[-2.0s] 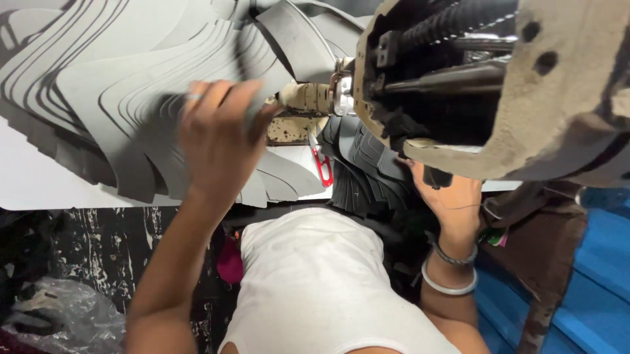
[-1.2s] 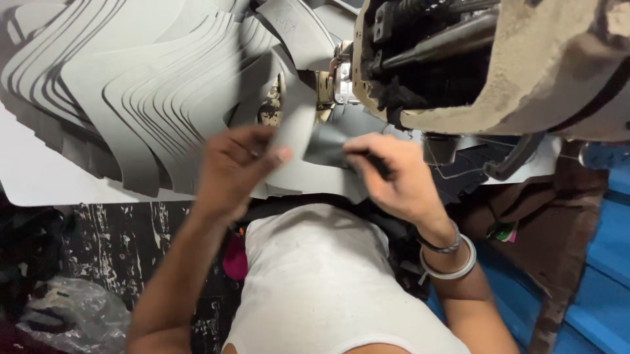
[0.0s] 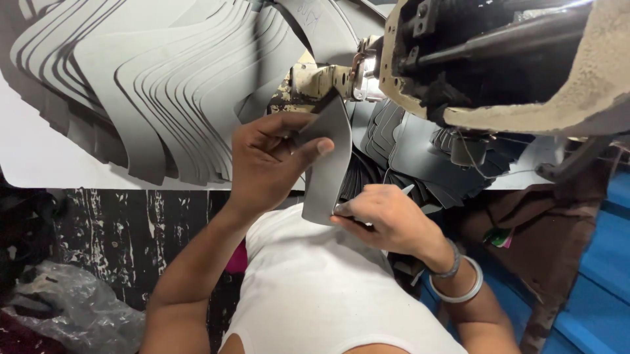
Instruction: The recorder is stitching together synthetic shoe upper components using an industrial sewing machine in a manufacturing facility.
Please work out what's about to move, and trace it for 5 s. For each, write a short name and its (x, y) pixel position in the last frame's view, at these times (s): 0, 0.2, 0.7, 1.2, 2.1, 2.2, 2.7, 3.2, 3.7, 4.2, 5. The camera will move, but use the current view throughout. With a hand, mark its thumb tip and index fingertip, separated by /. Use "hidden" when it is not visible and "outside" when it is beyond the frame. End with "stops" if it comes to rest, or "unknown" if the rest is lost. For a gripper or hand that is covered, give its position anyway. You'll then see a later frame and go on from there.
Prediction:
light grey curved shoe upper piece: (325, 182) (330, 190) (307, 177) (313, 156) (335, 90) (334, 84) (336, 70) (337, 46) (334, 12) stops
dark grey shoe lining piece: (320, 106) (349, 231) (274, 199) (289, 167) (315, 88) (316, 71) (320, 83) (319, 39) hidden hidden hidden
left hand: (325, 147)/(321, 126) (339, 144)/(336, 117) (337, 113)/(338, 86) (340, 77)/(341, 53) (331, 132)/(327, 126) (331, 118)/(327, 116) (327, 85)/(310, 41) (315, 125)/(324, 108) (335, 87)/(336, 58) (303, 59)/(294, 53) (221, 97)/(216, 74)
right hand: (335, 227)/(342, 219) (334, 237)/(342, 229) (305, 228)/(307, 217) (314, 207)/(316, 198) (389, 110)/(365, 103) (391, 115)/(362, 98) (349, 134)/(355, 115) (339, 147)/(342, 145) (350, 108)/(336, 110) (397, 128)/(410, 126) (390, 144)/(400, 139)

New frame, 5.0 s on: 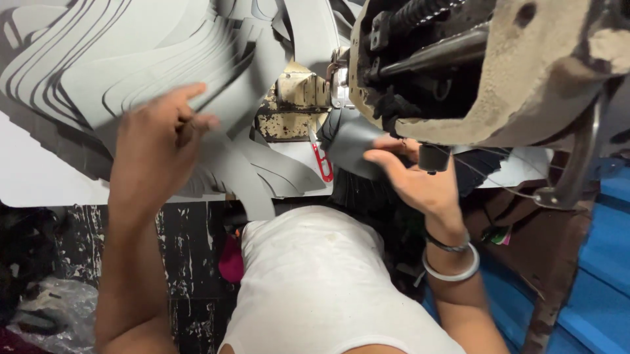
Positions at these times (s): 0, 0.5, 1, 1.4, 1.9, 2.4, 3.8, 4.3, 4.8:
light grey curved shoe upper piece: (224, 133) (303, 145) (309, 182) (314, 195) (283, 186) (294, 163) (317, 85) (319, 58) (315, 24)
dark grey shoe lining piece: (354, 146) (349, 170) (305, 100) (293, 212) (255, 206) (273, 171) (305, 103) (303, 56) hidden
left hand: (208, 114)/(202, 92) (289, 158)/(295, 153) (305, 141)/(303, 125) (315, 145)/(308, 119) (309, 122)/(315, 100) (314, 86)/(317, 63) (311, 94)/(291, 51) (303, 135)/(309, 119) (321, 104)/(321, 68)
right hand: (375, 153)/(385, 147) (331, 166)/(323, 161) (330, 231)/(328, 214) (324, 251)/(324, 235) (285, 238)/(284, 225) (303, 217)/(301, 204) (341, 143)/(347, 123) (328, 158)/(326, 154) (335, 127)/(327, 130)

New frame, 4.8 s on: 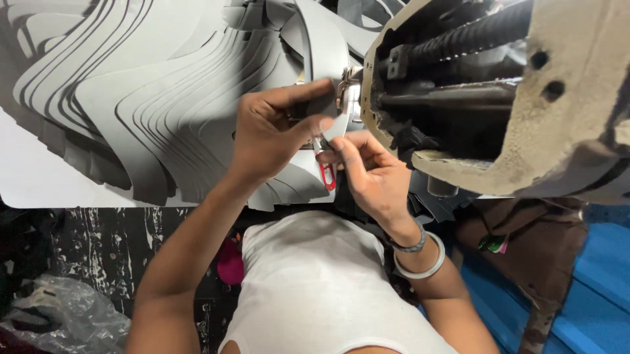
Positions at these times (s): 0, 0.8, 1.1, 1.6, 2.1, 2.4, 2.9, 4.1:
light grey curved shoe upper piece: (327, 49) (325, 68) stops
light grey curved shoe upper piece: hidden hidden (214, 132) (320, 162) (318, 177) (315, 180) (312, 176) (326, 222)
dark grey shoe lining piece: hidden hidden (428, 171) (351, 162) (351, 202) (351, 209) (319, 230) (302, 242)
left hand: (328, 122)/(330, 87) (236, 132)/(207, 105) (227, 123)/(208, 132) (306, 187)/(310, 172) (312, 195)/(317, 190) (308, 189)/(311, 182) (304, 183)/(313, 183) (345, 187)/(338, 153)
right hand: (342, 143)/(333, 145) (409, 175)/(425, 166) (448, 164)/(446, 165) (354, 188)/(346, 180) (336, 215)/(337, 195) (330, 225)/(333, 205) (334, 224)/(331, 206) (331, 271)/(339, 264)

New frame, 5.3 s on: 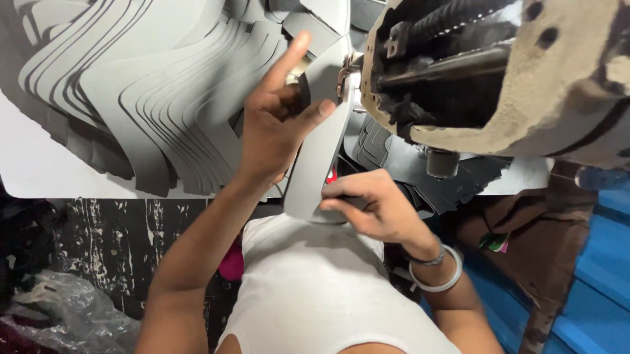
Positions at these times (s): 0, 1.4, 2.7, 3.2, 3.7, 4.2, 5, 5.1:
light grey curved shoe upper piece: (315, 162) (335, 90) (328, 29) (321, 35) (314, 41) stops
dark grey shoe lining piece: (293, 162) (318, 104) hidden hidden hidden hidden hidden hidden
light grey curved shoe upper piece: hidden hidden hidden hidden hidden (223, 127) (308, 161) (310, 165)
dark grey shoe lining piece: hidden hidden hidden hidden (442, 170) (372, 184) (311, 217) (300, 218)
left hand: (332, 111)/(316, 55) (322, 114)/(315, 82) (341, 71)/(331, 31) unknown
right hand: (324, 207)/(322, 197) (348, 152)/(351, 136) (358, 120)/(347, 114) (427, 166)/(444, 144) (439, 158)/(449, 159) (394, 194)/(399, 185) (335, 196)/(329, 190) (337, 197)/(330, 193)

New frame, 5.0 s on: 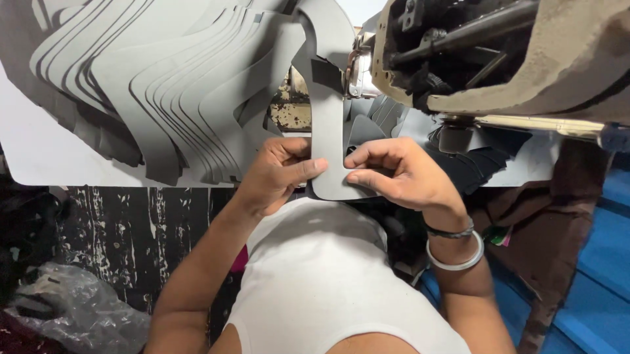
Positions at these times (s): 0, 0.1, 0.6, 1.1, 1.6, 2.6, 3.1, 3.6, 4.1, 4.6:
light grey curved shoe upper piece: (328, 143) (329, 147) (321, 169) (330, 179) (307, 166) (339, 111) (338, 80) (340, 70) (340, 44) (336, 15)
dark grey shoe lining piece: (330, 199) (319, 200) (344, 202) (347, 225) (267, 188) (317, 140) (320, 61) (325, 107) (323, 30) (316, 12)
left hand: (322, 165)/(334, 158) (326, 171)/(332, 160) (323, 144)/(320, 131) (343, 133)/(340, 104) (337, 108)/(340, 84) (331, 117)/(339, 103) (337, 110)/(332, 106) (333, 77)/(318, 36) (318, 116)/(324, 99) (334, 84)/(335, 56)
right hand: (354, 178)/(348, 172) (356, 179)/(349, 175) (330, 215)/(332, 204) (331, 230)/(336, 224) (300, 213)/(299, 202) (363, 152)/(361, 137) (366, 121)/(372, 97) (348, 121)/(356, 104) (337, 140)/(341, 137) (354, 102)/(340, 106)

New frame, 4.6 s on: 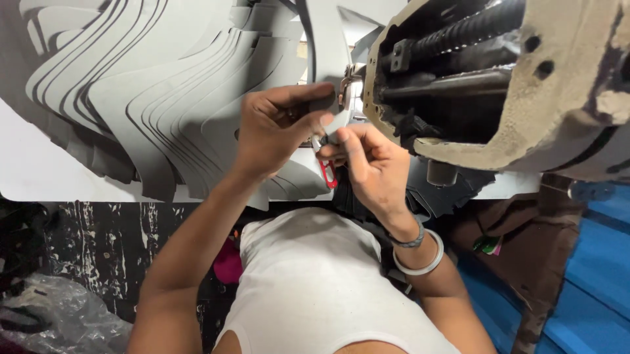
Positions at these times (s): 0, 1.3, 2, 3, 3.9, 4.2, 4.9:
light grey curved shoe upper piece: hidden (248, 125) (315, 168) (301, 207) (323, 152) (332, 124) (338, 104)
dark grey shoe lining piece: hidden (400, 161) (312, 225) (322, 246) (302, 167) (315, 105) (326, 143)
left hand: (327, 115)/(327, 89) (234, 128)/(222, 125) (308, 177)/(317, 165) (333, 144)/(331, 120) (326, 121)/(328, 103) (328, 158)/(327, 149) (330, 109)/(316, 70)
right hand: (346, 132)/(333, 135) (428, 160)/(430, 156) (336, 204)/(332, 199) (303, 248)/(302, 238) (343, 190)/(338, 182) (360, 164)/(359, 145) (356, 147)/(359, 129)

